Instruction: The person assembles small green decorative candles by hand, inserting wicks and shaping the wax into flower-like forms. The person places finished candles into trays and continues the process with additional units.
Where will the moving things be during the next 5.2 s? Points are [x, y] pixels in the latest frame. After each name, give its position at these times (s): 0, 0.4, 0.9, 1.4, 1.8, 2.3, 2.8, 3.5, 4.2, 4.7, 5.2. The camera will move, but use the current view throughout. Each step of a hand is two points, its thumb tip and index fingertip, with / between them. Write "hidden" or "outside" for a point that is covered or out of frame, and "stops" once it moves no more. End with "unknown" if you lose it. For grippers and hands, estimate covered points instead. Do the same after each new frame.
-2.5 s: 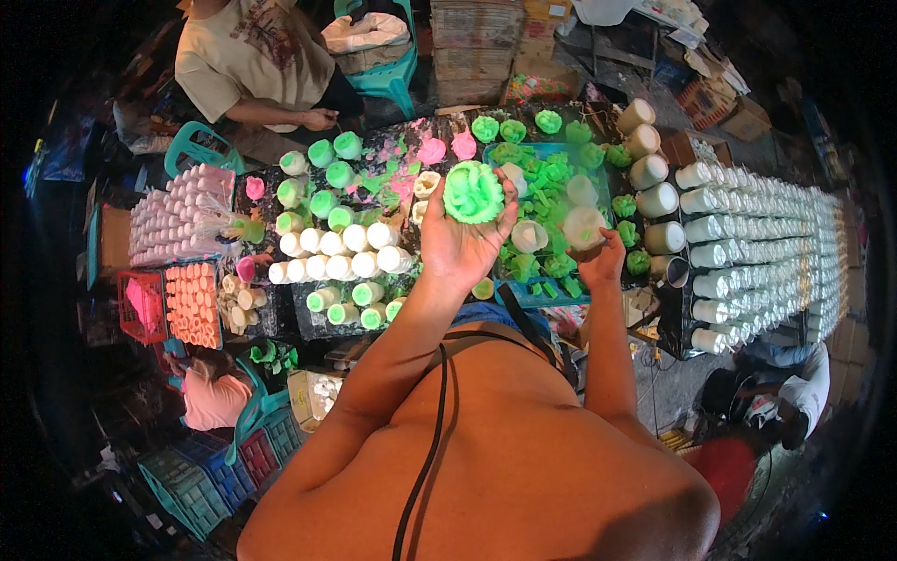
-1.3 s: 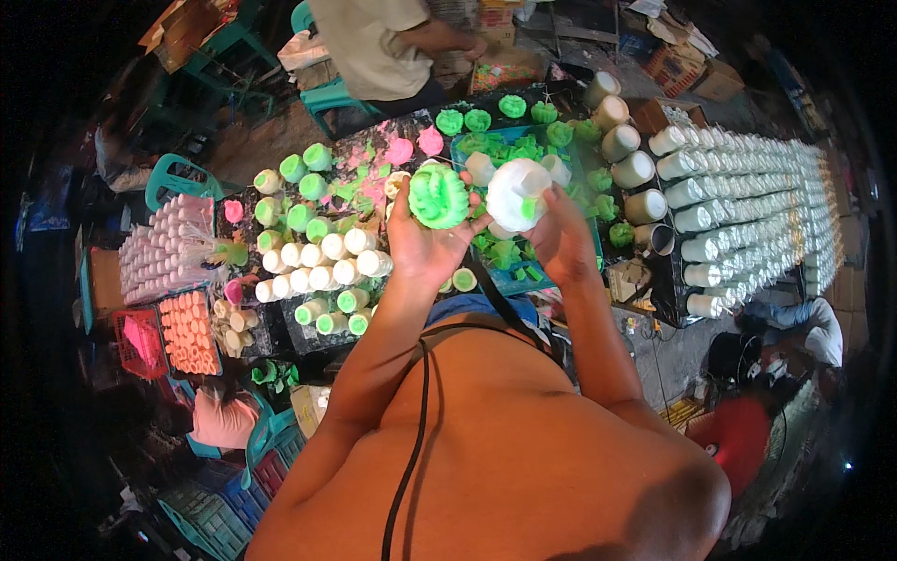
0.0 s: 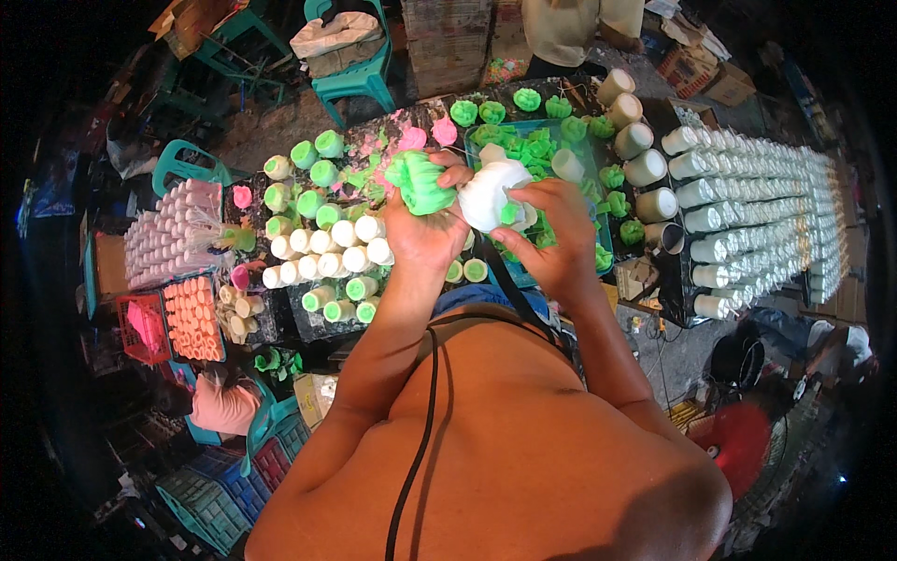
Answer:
green flower-shaped candle: [422, 182] [424, 188] [425, 189] [453, 189] [494, 184] [500, 190] [499, 184] [501, 183] hidden hidden hidden
white silicone candle mold: [495, 196] [487, 194] [488, 196] [521, 208] [589, 211] [621, 254] [604, 264] [580, 246] [511, 199] [439, 187] [436, 176]
small green wax petal fragment: [510, 213] [511, 215] [517, 216] [526, 225] [589, 224] [621, 265] [601, 273] [578, 254] [507, 207] [453, 199] [457, 187]
left hand: [404, 167]/[418, 154] [418, 163]/[422, 161] [418, 162]/[427, 159] [444, 171]/[455, 165] [469, 172]/[504, 163] [490, 171]/[503, 179] [504, 193]/[492, 169] [503, 193]/[490, 169] [499, 199]/[506, 189] [436, 191]/[439, 176] [429, 186]/[439, 172]
right hand: [500, 234]/[517, 196] [494, 239]/[512, 197] [492, 243]/[516, 200] [505, 243]/[555, 159] [562, 236]/[604, 186] [598, 265]/[634, 239] [581, 275]/[619, 248] [558, 261]/[595, 226] [508, 236]/[525, 165] [483, 209]/[481, 195] [463, 218]/[475, 180]

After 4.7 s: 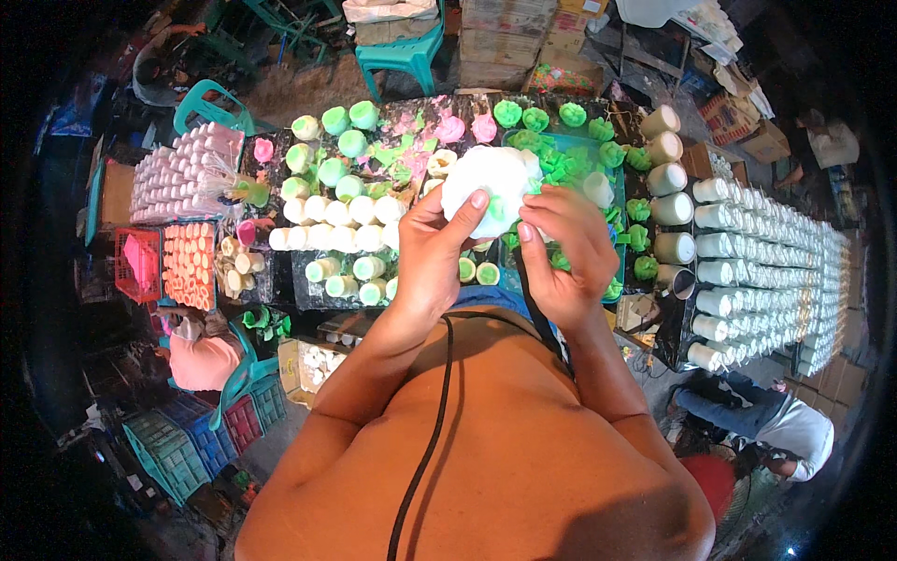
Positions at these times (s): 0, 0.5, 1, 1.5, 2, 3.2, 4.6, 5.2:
white silicone candle mold: [485, 192] [482, 180] [480, 180] [472, 180] [470, 177] [573, 293] [556, 272] [556, 272]
small green wax petal fragment: [496, 208] [502, 196] [513, 199] [512, 196] [509, 191] hidden [595, 248] [616, 251]
left hand: [480, 196]/[485, 179] [474, 188]/[484, 175] [478, 195]/[487, 179] [476, 197]/[477, 178] [473, 192]/[471, 177] [571, 289]/[576, 277] [530, 211]/[518, 180] [521, 212]/[524, 181]
right hand: [525, 226]/[528, 213] [502, 229]/[524, 194] [497, 216]/[521, 192] [494, 207]/[510, 186] [499, 202]/[505, 187] [599, 266]/[603, 267] [596, 254]/[601, 248] [627, 256]/[619, 233]

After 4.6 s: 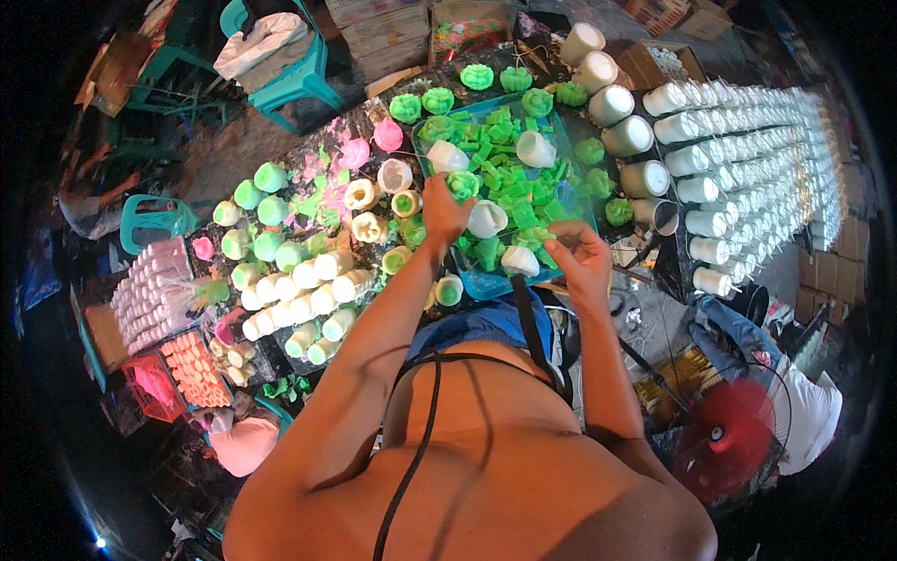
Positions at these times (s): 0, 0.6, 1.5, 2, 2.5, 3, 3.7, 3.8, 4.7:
green flower-shaped candle: [461, 185] [465, 190] [458, 195] [469, 201] [376, 317] [338, 441] [352, 479] [351, 481] [362, 450]
small green wax petal fragment: [545, 236] [565, 243] [591, 250] [571, 222] [448, 293] [418, 368] [429, 385] [429, 384] [427, 367]
left hand: [471, 201]/[446, 174] [461, 207]/[451, 175] [460, 211]/[454, 179] [443, 210]/[457, 172] [324, 323]/[380, 223] [335, 441]/[340, 263] [352, 459]/[349, 289] [354, 463]/[347, 292] [355, 441]/[361, 279]
right hand: [548, 243]/[552, 232] [580, 245]/[563, 219] [601, 250]/[589, 231] [589, 220]/[581, 204] [469, 298]/[473, 289] [448, 410]/[427, 411] [457, 432]/[438, 435] [459, 428]/[437, 434] [441, 386]/[429, 399]

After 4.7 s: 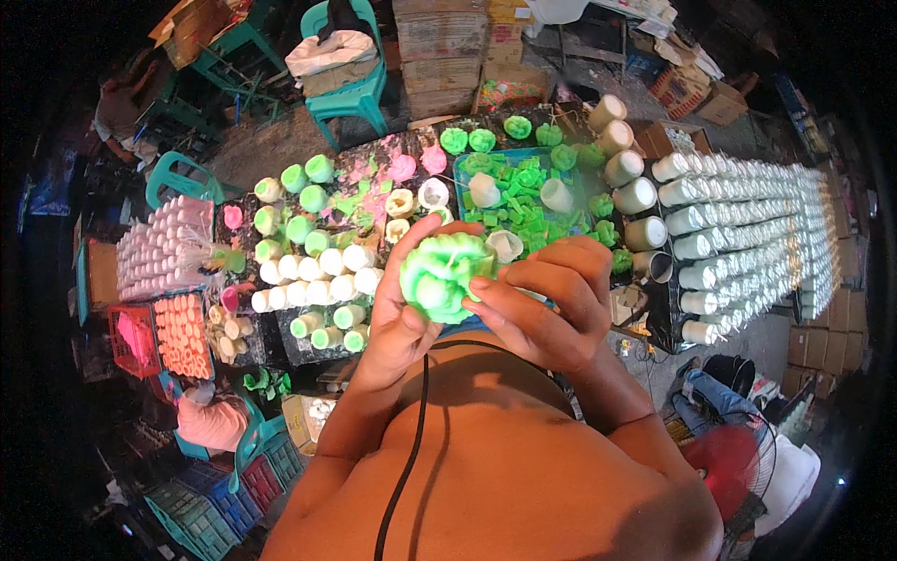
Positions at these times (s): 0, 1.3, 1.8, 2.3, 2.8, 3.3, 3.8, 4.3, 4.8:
green flower-shaped candle: [447, 276] [461, 258] [464, 264] [466, 259] [472, 263] [473, 263] [469, 265] [471, 286] [460, 264]
small green wax petal fragment: [484, 271] [501, 272] [496, 260] [496, 248] [498, 242] [497, 240] [496, 250] [507, 284] hidden
left hand: [411, 318]/[438, 211] [414, 256]/[458, 212] [423, 255]/[457, 221] [431, 259]/[455, 220] [446, 276]/[456, 225] [430, 266]/[455, 226] [446, 287]/[458, 219] [476, 341]/[460, 259] [428, 295]/[439, 217]
right hand: [485, 302]/[487, 286] [516, 279]/[513, 264] [509, 279]/[508, 269] [513, 258]/[519, 252] [511, 253]/[520, 245] [514, 250]/[520, 243] [510, 260]/[514, 253] [514, 294]/[527, 277] [521, 267]/[533, 246]

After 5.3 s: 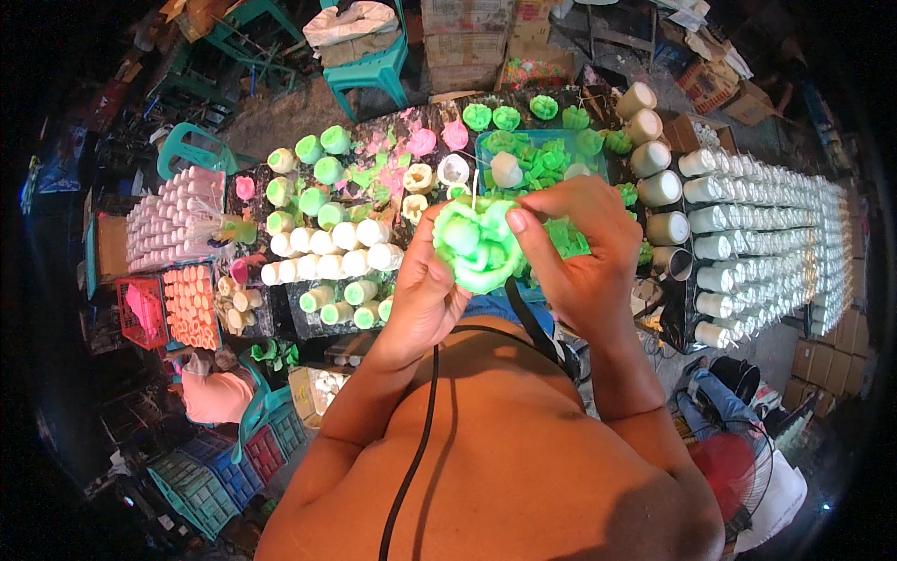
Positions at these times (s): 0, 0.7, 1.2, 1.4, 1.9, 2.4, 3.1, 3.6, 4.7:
green flower-shaped candle: [478, 244] [479, 244] [482, 243] [483, 244] [487, 246] [489, 245] [448, 237] [458, 244] [467, 236]
left hand: [427, 259]/[462, 198] [446, 267]/[459, 200] [453, 274]/[462, 201] [450, 277]/[457, 201] [455, 279]/[461, 203] [453, 274]/[463, 200] [391, 215]/[473, 191] [382, 229]/[452, 189] [403, 231]/[458, 192]
right hand: [517, 219]/[533, 207] [518, 218]/[539, 223] [524, 220]/[539, 218] [524, 222]/[539, 220] [516, 231]/[538, 211] [519, 226]/[537, 212] [478, 294]/[507, 214] [484, 281]/[518, 263] [499, 250]/[532, 229]

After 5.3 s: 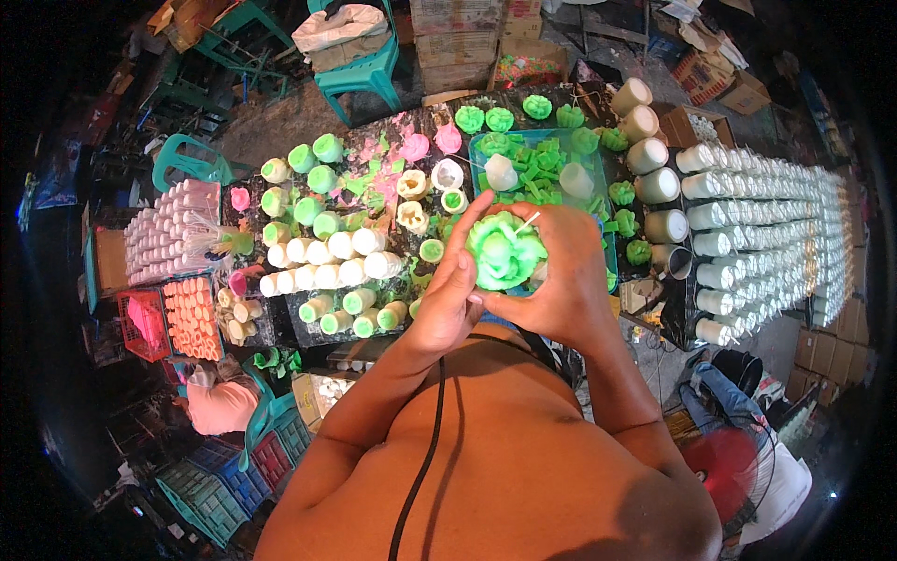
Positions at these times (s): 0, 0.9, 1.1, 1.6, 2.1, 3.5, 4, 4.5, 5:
green flower-shaped candle: [505, 251] [467, 236] [465, 237] [462, 244] [464, 269] [451, 237] [450, 237] [459, 235] [494, 217]
left hand: [459, 242]/[486, 197] [424, 239]/[450, 197] [422, 241]/[447, 197] [431, 258]/[442, 199] [447, 320]/[444, 241] [402, 248]/[428, 198] [404, 248]/[428, 197] [420, 244]/[437, 196] [470, 227]/[480, 187]
right hand: [490, 292]/[515, 211] [503, 235]/[515, 227] [501, 237]/[516, 229] [500, 243]/[514, 232] [503, 274]/[521, 265] [496, 245]/[509, 218] [489, 229]/[499, 220] [474, 269]/[503, 180] [487, 248]/[496, 183]

